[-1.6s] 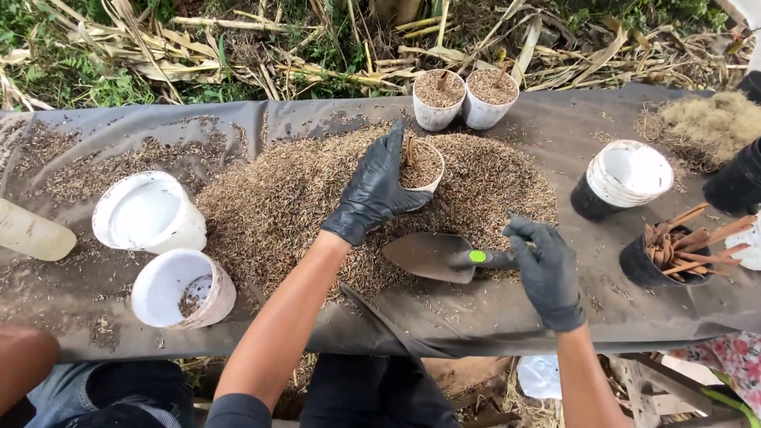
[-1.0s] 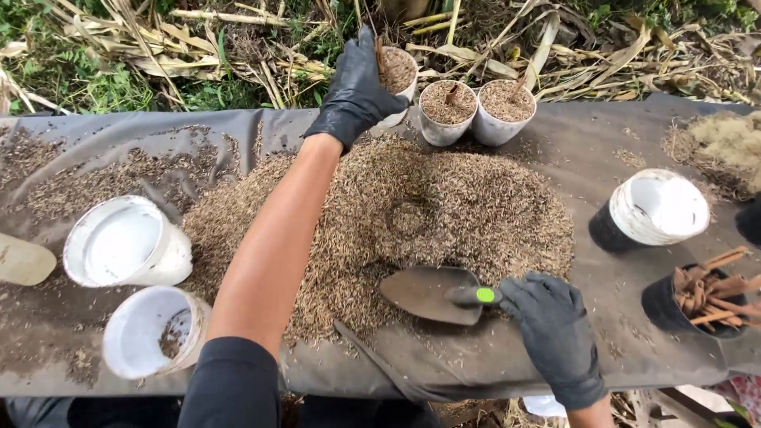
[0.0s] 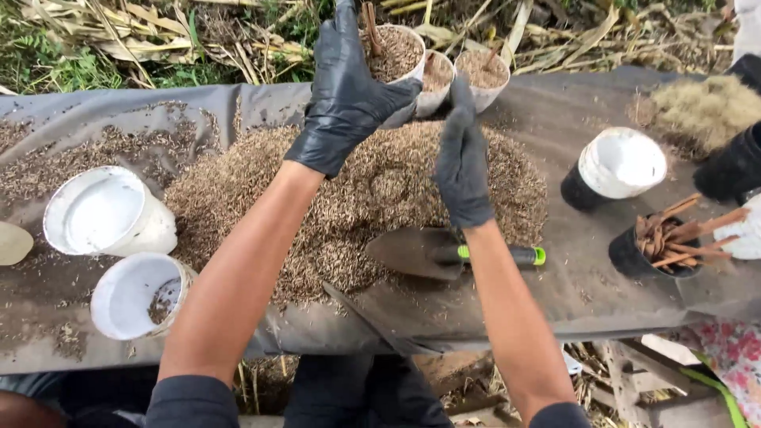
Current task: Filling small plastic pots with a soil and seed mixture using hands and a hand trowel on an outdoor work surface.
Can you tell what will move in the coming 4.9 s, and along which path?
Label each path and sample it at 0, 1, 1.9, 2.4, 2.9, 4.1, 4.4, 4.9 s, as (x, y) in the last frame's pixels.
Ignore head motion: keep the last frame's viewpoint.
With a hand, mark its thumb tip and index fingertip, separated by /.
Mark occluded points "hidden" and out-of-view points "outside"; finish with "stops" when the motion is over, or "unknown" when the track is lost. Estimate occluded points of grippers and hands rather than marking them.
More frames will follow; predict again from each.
filled white pot with cutting: (396, 67) (381, 68) (380, 78) (370, 68) (364, 72) (376, 76) stops
left hand: (423, 82)/(339, 4) (416, 65)/outside (415, 91)/(327, 15) (393, 73)/outside (387, 86)/(331, 25) (381, 98)/(347, 22) (376, 99)/(345, 23) (385, 97)/(342, 21)
right hand: (459, 116)/(461, 72) (412, 153)/(401, 131) (393, 151)/(376, 173) (475, 162)/(426, 147) (488, 231)/(493, 204) (492, 234)/(499, 220) stops

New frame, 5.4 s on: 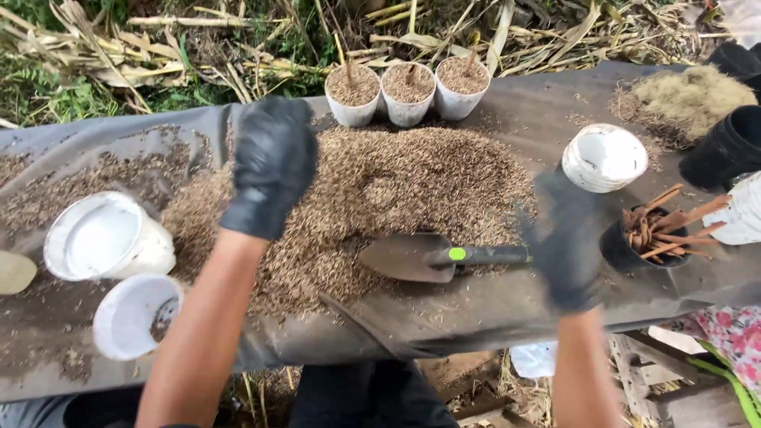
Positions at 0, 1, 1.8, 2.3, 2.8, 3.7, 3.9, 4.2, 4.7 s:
white plastic pot: (136, 316) (136, 316) (181, 297) (236, 277) (274, 244) (422, 159) (398, 172) (376, 169) (386, 175)
short stack of white plastic pots: (147, 319) (147, 319) (184, 320) (229, 303) (263, 280) (169, 306) (164, 311) stops
left hand: (319, 124)/(295, 114) (169, 305)/(64, 307) (209, 327)/(89, 296) (267, 310)/(182, 266) (289, 303)/(204, 235) (205, 308)/(116, 308) (195, 315)/(94, 323) (184, 284)/(132, 276) (405, 217)/(368, 131)
right hand: (517, 202)/(555, 176) (411, 254)/(400, 230) (206, 339)/(183, 274) (238, 319)/(226, 239) (276, 278)/(280, 206) (415, 189)/(443, 127) (387, 208)/(403, 135) (369, 206)/(383, 132) (459, 261)/(456, 218)

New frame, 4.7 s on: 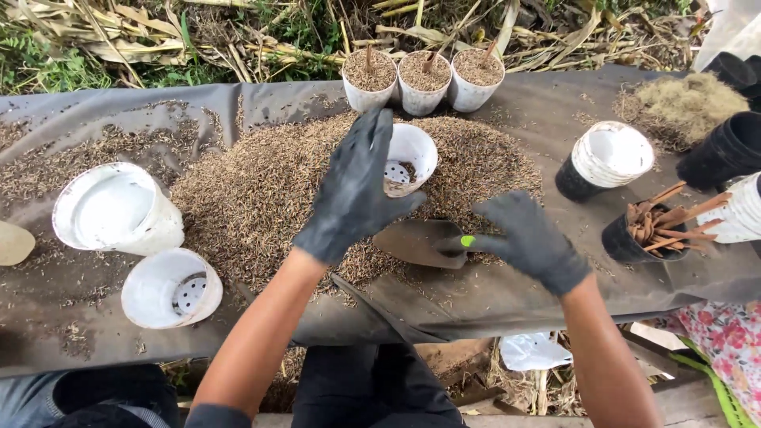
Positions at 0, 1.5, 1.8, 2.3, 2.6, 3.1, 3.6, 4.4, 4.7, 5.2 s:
hand trowel with green accents: (451, 243) (496, 227) (511, 215) (499, 224) (520, 213) (458, 151) (486, 132) (406, 300) (352, 271) (352, 260)
left hand: (422, 202)/(391, 114) (417, 182)/(389, 123) (421, 179)/(386, 116) (418, 178)/(386, 114) (420, 185)/(382, 118) (435, 183)/(377, 116) (336, 181)/(272, 125) (282, 160)/(264, 140) (289, 164)/(269, 142) (295, 167)/(271, 142)
right hand: (469, 249)/(467, 208) (494, 265)/(493, 252) (536, 233)/(519, 220) (527, 243)/(514, 224) (565, 230)/(544, 209) (496, 135)/(475, 142) (556, 127)/(533, 94) (464, 348)/(438, 315) (406, 299)/(390, 277) (370, 300)/(376, 270)

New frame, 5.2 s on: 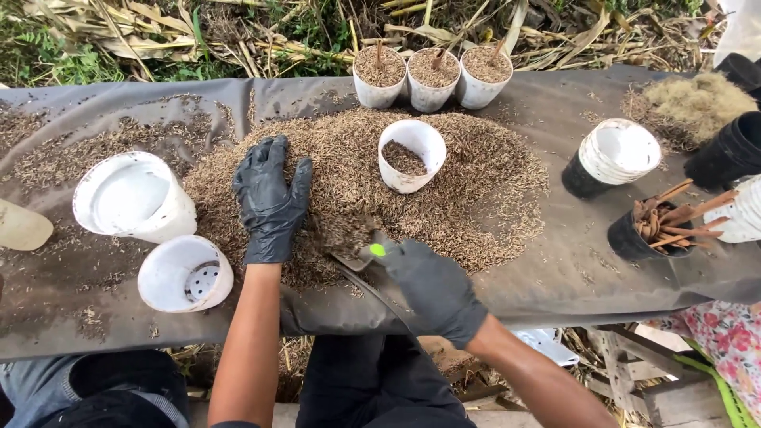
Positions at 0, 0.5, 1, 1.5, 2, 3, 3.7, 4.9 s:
hand trowel with green accents: (365, 246) (373, 225) (415, 171) (469, 163) (489, 103) (463, 288) (410, 241) (528, 191)
left hand: (306, 161)/(283, 136) (268, 158)/(261, 129) (290, 165)/(280, 136) (360, 186)/(329, 138) (364, 192)/(328, 144) (316, 176)/(287, 142) (319, 176)/(291, 141) (344, 172)/(308, 126)
right hand: (378, 292)/(384, 264) (398, 254)/(407, 237) (447, 193)/(436, 176) (492, 170)/(486, 176) (545, 90)/(553, 92) (515, 312)/(483, 291) (435, 264)/(435, 252) (565, 208)/(575, 213)

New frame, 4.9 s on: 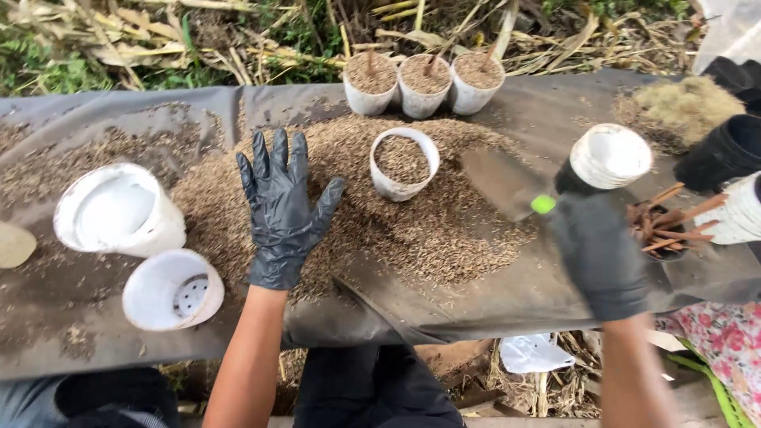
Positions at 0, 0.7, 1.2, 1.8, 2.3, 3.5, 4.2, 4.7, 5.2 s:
hand trowel with green accents: (523, 195) (516, 215) stops
brown stick cutting: hidden hidden hidden (684, 244) (696, 239) (699, 231) (670, 177) (425, 134) (408, 143)
left hand: (338, 180)/(300, 133) (337, 186)/(305, 153) (339, 187)/(308, 153) (339, 189)/(308, 155) (340, 191)/(307, 156) stops
right hand: (561, 212)/(571, 217) (580, 228)/(584, 210) (684, 185)/(678, 179) (693, 204)/(694, 207) (758, 208)/(739, 192) (677, 234)/(685, 242) (694, 173)/(692, 172) (429, 119)/(437, 120) (394, 142)/(400, 141)

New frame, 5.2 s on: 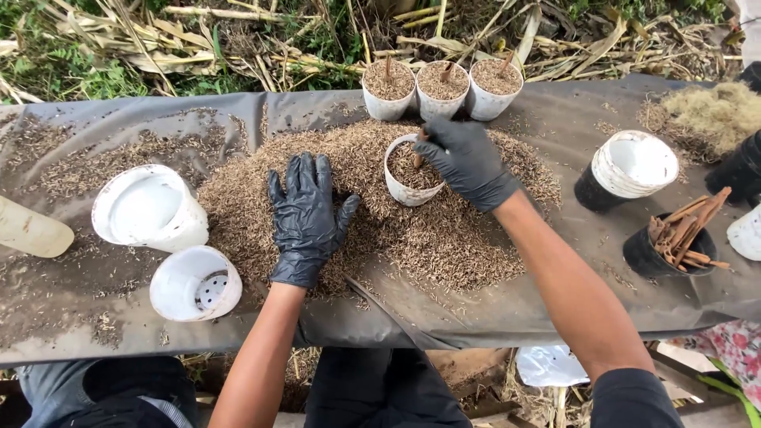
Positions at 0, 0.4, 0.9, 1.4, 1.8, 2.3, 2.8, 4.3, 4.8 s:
left hand: (357, 197)/(324, 156) (359, 199)/(324, 156) (355, 197)/(326, 153) (357, 201)/(327, 158) (360, 198)/(327, 152) (357, 198)/(322, 158) (386, 195)/(351, 149) (422, 197)/(412, 169) (416, 189)/(414, 174)
right hand: (409, 146)/(415, 146) (411, 146)/(418, 142) (418, 141)/(430, 144) (419, 144)/(430, 146) (409, 145)/(431, 145) (467, 191)/(476, 169) (450, 214)/(455, 181) (425, 196)/(427, 166) (433, 206)/(432, 200)

